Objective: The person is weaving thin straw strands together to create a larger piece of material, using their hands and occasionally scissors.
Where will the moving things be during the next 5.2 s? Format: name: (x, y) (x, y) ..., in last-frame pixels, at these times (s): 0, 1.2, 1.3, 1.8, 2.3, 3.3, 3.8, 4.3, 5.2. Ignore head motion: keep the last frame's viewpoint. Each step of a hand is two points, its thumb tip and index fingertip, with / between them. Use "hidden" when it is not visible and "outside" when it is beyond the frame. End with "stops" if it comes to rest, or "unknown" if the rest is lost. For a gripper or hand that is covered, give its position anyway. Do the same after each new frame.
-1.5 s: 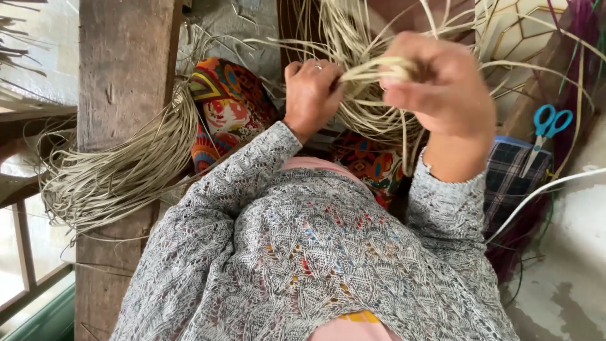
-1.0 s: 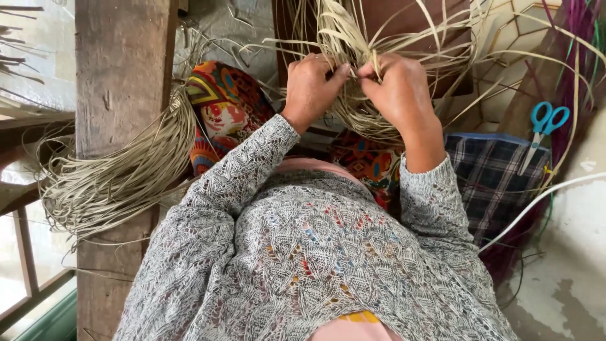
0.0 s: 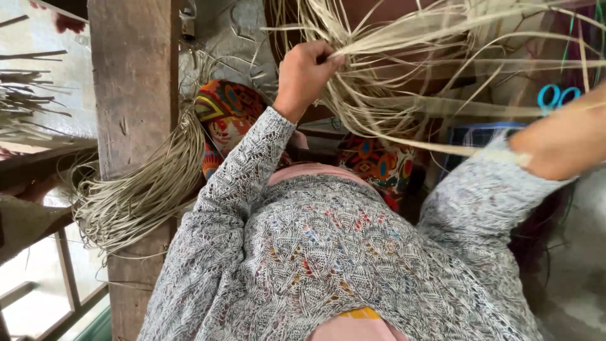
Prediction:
partly woven straw piece with loose ends: (352, 64) (339, 71) (342, 66) (385, 45) (356, 52) (344, 59) stops
blue-handled scissors: (555, 102) (555, 102) (555, 102) (555, 102) (555, 102) (582, 92) hidden hidden (378, 120)
left hand: (345, 59)/(336, 69) (337, 38)/(333, 32) (327, 19)/(321, 4) (325, 119)/(320, 110) (293, 86)/(288, 78) (284, 68)/(274, 48) (198, 125)/(194, 115) (251, 171)/(250, 172) (212, 146)/(204, 142)
right hand: outside (343, 122)/(345, 120) (336, 123)/(352, 130) (359, 77)/(367, 90) (338, 98)/(344, 91) (514, 102)/(530, 102) unknown

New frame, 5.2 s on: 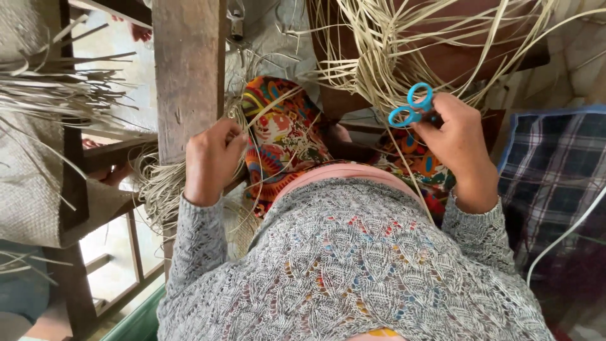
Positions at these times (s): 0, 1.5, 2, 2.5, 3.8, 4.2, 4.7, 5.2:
blue-handled scissors: (417, 112) (396, 97) (474, 89) (452, 96) (431, 106) (553, 97) outside outside
single straw strand: hidden (346, 131) (393, 123) (408, 109) (390, 102) (430, 108) (467, 77) (424, 70)
left hand: (249, 141)/(243, 137) (255, 218)/(256, 220) (292, 194)/(294, 180) (376, 129)/(382, 122) (375, 125)/(376, 123) (263, 82)/(255, 66) (309, 80)/(297, 68) (345, 106)/(352, 107)
right hand: (410, 114)/(420, 115) (362, 106)/(344, 108) (446, 84)/(430, 85) (423, 95)/(404, 98) (387, 126)/(384, 103) (517, 82)/(495, 82) (593, 52)/(577, 43) (595, 9)/(582, 1)

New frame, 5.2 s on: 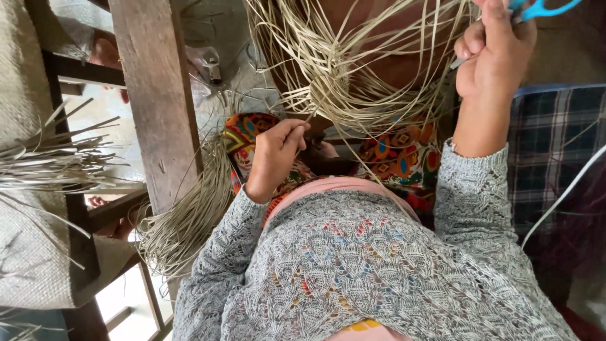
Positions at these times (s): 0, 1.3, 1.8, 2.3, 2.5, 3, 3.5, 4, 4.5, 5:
blue-handled scissors: (516, 17) (308, 90) (361, 58) (440, 10) (343, 142) (284, 141) (474, 4) (275, 146) (272, 135) (406, 35)
single straw strand: (365, 83) (314, 135) (327, 121) (275, 140) (288, 152) (294, 167) (276, 135) (286, 153) (295, 172) (282, 134)
left hand: (303, 128)/(310, 127) (305, 149)/(311, 160) (267, 213)/(272, 216) (243, 195)/(249, 196) (280, 171)/(290, 171) (287, 172)/(296, 180) (248, 174)/(256, 198) (288, 164)/(281, 180) (293, 177)/(294, 187) (259, 174)/(267, 174)
right hand: (496, 5)/outside (302, 98)/(329, 108) unknown

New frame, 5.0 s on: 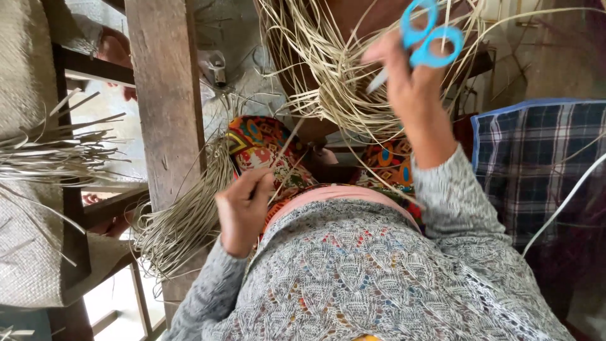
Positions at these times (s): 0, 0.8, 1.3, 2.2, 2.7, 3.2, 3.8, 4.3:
blue-handled scissors: (419, 45) (305, 94) (480, 45) (479, 16) (453, 30) (337, 119) (362, 91) hidden
single straw strand: (292, 137) (304, 154) (280, 101) (180, 74) (359, 115) (261, 88) (321, 126) (376, 103)
left hand: (267, 175)/(274, 176) (289, 193)/(289, 202) (246, 194)/(250, 197) (165, 219)/(164, 204) (320, 160)/(320, 161) (271, 121)/(278, 104) (296, 164)/(300, 170) (276, 147)/(284, 155)
right hand: (394, 40)/(372, 48) (297, 104)/(324, 116) (459, 22)/(432, 53) outside/(439, 36) (408, 23)/(395, 51) (339, 100)/(337, 100) (368, 65)/(356, 53) unknown

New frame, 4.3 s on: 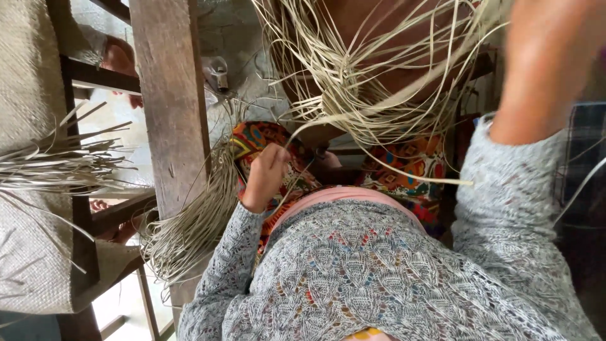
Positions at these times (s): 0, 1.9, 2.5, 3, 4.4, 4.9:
blue-handled scissors: hidden (432, 32) (357, 95) hidden (346, 77) (302, 140)
single straw strand: (379, 106) (319, 130) (328, 148) (325, 134) (323, 145) (322, 152)
left hand: (279, 150)/(287, 159) (285, 180)/(290, 192) (307, 178)/(313, 187) (277, 181)/(279, 184) (300, 192)/(294, 171) (312, 170)/(315, 184)

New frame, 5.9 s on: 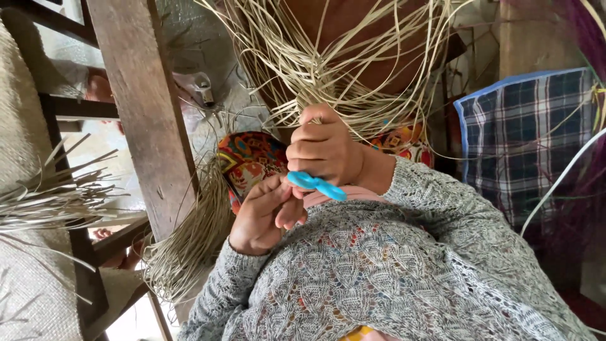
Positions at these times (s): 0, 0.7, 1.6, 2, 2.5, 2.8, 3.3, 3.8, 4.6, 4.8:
blue-handled scissors: (315, 185) (409, 5) (282, 127) (340, 120) (308, 183) (348, 77) (282, 157) (300, 112) (377, 22) (323, 159)
single straw strand: (287, 189) (310, 137) (295, 171) (280, 150) (281, 225) (308, 153) (291, 180) (289, 155) (298, 149) (285, 166)
left hand: (288, 184)/(300, 197) (273, 206)/(277, 207) (287, 189)/(279, 208) (267, 177)/(278, 189) (289, 183)/(299, 197) (284, 198)/(291, 214) (288, 186)/(285, 196) (276, 175)/(268, 154) (253, 213)/(263, 216) (276, 184)/(288, 193)
right hand: (295, 194)/(295, 167) (360, 24)/(375, 28) (277, 129)/(298, 139) (336, 102)/(327, 105) (282, 169)/(300, 166) (333, 60)/(337, 74) (277, 157)/(301, 159) (308, 123)/(322, 123) (359, 25)/(374, 50) (290, 157)/(284, 158)

